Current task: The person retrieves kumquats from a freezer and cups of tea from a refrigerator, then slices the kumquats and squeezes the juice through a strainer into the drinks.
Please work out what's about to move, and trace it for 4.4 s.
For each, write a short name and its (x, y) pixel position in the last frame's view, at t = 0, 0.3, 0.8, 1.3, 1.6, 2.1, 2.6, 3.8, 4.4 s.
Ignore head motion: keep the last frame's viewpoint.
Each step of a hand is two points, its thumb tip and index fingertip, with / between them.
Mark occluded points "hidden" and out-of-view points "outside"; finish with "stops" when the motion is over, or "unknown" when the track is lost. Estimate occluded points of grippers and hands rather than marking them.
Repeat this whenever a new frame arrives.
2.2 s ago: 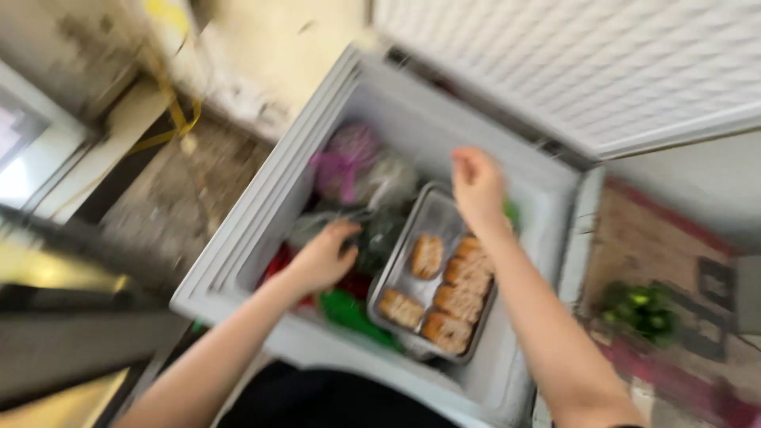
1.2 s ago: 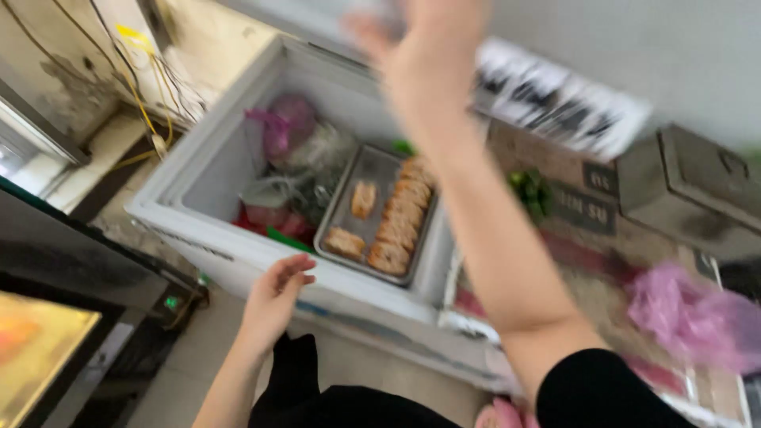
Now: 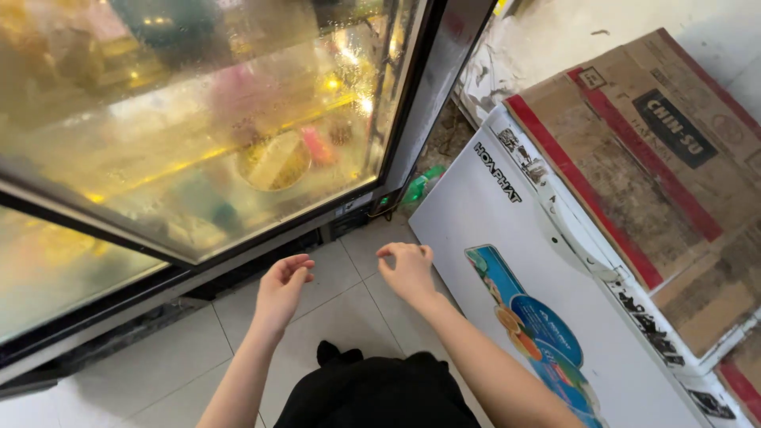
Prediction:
sliding glass refrigerator door: (214, 113) (214, 113) (242, 79) (212, 65) (179, 69) (154, 164) stops
tea cup with droplet-covered clear lid: hidden hidden hidden hidden hidden (342, 108) (344, 126) (616, 106) (601, 118)
left hand: (302, 269)/(305, 258) (339, 249)/(348, 230) (355, 189)/(368, 173) (318, 217)/(331, 204) (332, 209)/(339, 205) (313, 207)/(320, 196) (293, 253)/(298, 244) (404, 191)/(417, 187) (320, 204)/(328, 196)
right hand: (381, 262)/(381, 258) (431, 231)/(432, 226) (430, 52)/(435, 40) (417, 51)/(422, 45) (326, 90)/(327, 79) (341, 136)/(342, 141) (344, 118)/(342, 124) (627, 108)/(614, 118) (331, 156)/(329, 160)

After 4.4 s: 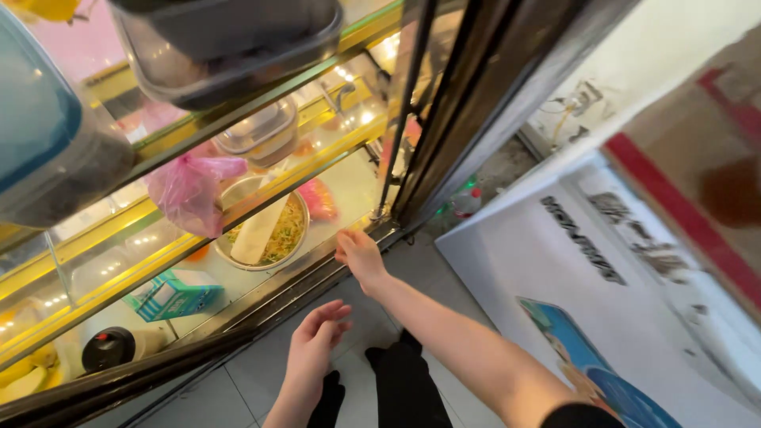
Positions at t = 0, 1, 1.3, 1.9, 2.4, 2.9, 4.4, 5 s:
sliding glass refrigerator door: (95, 404) (95, 404) (95, 404) outside (142, 228) (258, 194) (379, 256) (379, 256)
tea cup with droplet-covered clear lid: (735, 190) (735, 190) (735, 190) (735, 190) (735, 190) (735, 190) outside outside
tea cup with misted whitish lid: hidden (330, 171) (332, 233) (496, 331) outside outside outside outside
left hand: (336, 321)/(345, 302) (274, 320)/(283, 301) (197, 381)/(198, 382) (161, 405)/(181, 365) (316, 291)/(323, 282) (406, 208)/(407, 205) outside outside
right hand: (342, 231)/(340, 235) (337, 172)/(337, 179) (348, 235)/(351, 243) (542, 370)/(533, 351) outside outside outside outside

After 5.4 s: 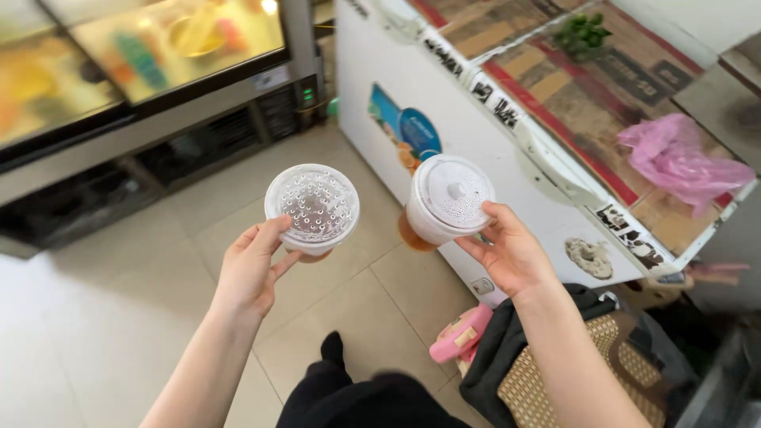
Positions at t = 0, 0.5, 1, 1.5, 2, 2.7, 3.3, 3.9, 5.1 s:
tea cup with droplet-covered clear lid: (312, 210) outside outside outside outside outside outside outside hidden
tea cup with misted whitish lid: (447, 201) outside outside outside outside outside outside outside hidden
left hand: (283, 220)/(284, 225) outside outside outside outside outside outside outside (431, 419)/outside
right hand: (488, 206)/(479, 204) outside/(606, 425) outside outside outside outside outside outside (536, 316)/(530, 317)

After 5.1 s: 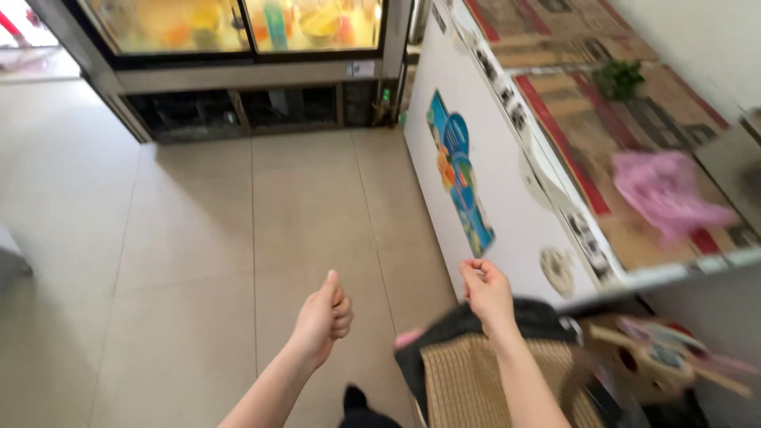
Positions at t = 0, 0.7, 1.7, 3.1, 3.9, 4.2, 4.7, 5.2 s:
clear tub of green kumquats: (617, 81) (617, 81) (617, 90) (308, 228) outside outside outside outside
left hand: (331, 272)/(330, 303) (354, 106)/(344, 115) (467, 83)/(461, 87) (273, 241)/(284, 248) outside outside outside outside
right hand: (465, 267)/(462, 270) (495, 119)/(484, 128) (632, 103)/(632, 115) (449, 290)/(447, 283) outside outside outside outside

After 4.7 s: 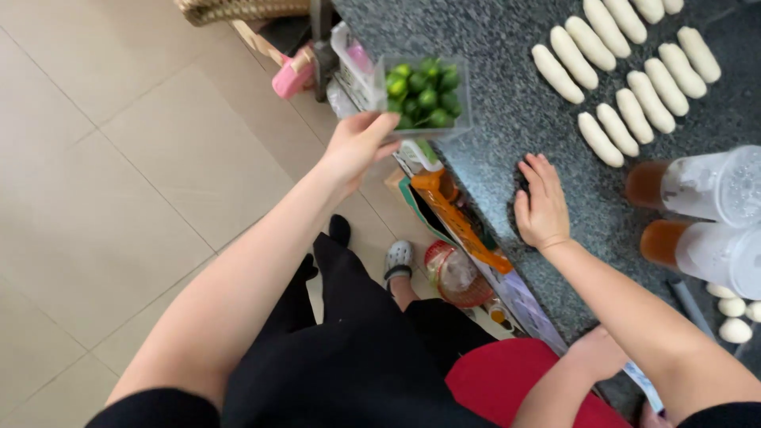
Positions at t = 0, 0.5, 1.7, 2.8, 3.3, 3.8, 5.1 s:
clear tub of green kumquats: (422, 95) (481, 73) stops
dark wooden rolling pin: hidden hidden hidden (470, 241) (343, 264) hidden (757, 388)
black kitchen knife: hidden hidden hidden (476, 248) (357, 262) (466, 233) outside
left hand: (393, 115)/(400, 118) (463, 94)/(433, 83) (499, 230)/(499, 210) (476, 267)/(469, 248) (314, 329)/(309, 302) unknown
right hand: (520, 193)/(521, 165) (520, 189)/(521, 161) (510, 209)/(490, 191) (519, 209)/(512, 193) (487, 274)/(509, 260) (388, 321)/(387, 281) (607, 421)/(610, 421)

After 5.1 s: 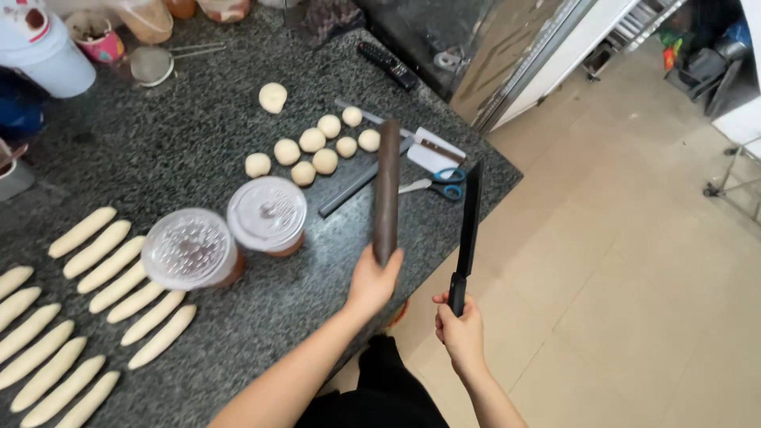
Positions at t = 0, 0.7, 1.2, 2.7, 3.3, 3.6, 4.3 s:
clear tub of green kumquats: outside outside outside outside outside (211, 380) (303, 213)
dark wooden rolling pin: (386, 193) (370, 73) (377, 74) stops
black kitchen knife: (467, 244) (496, 194) (472, 173) (249, 139) (332, 212) (373, 198) (293, 120)
left hand: (400, 251)/(390, 251) (411, 110)/(384, 114) (410, 137)/(394, 126) (73, 326)/(51, 319) outside (227, 411)/(171, 332) (320, 234)/(270, 167)
right hand: (441, 304)/(442, 299) (487, 203)/(488, 201) (463, 234)/(462, 231) (245, 221)/(261, 225) (340, 267)/(355, 268) (375, 254)/(388, 256) (332, 157)/(340, 149)

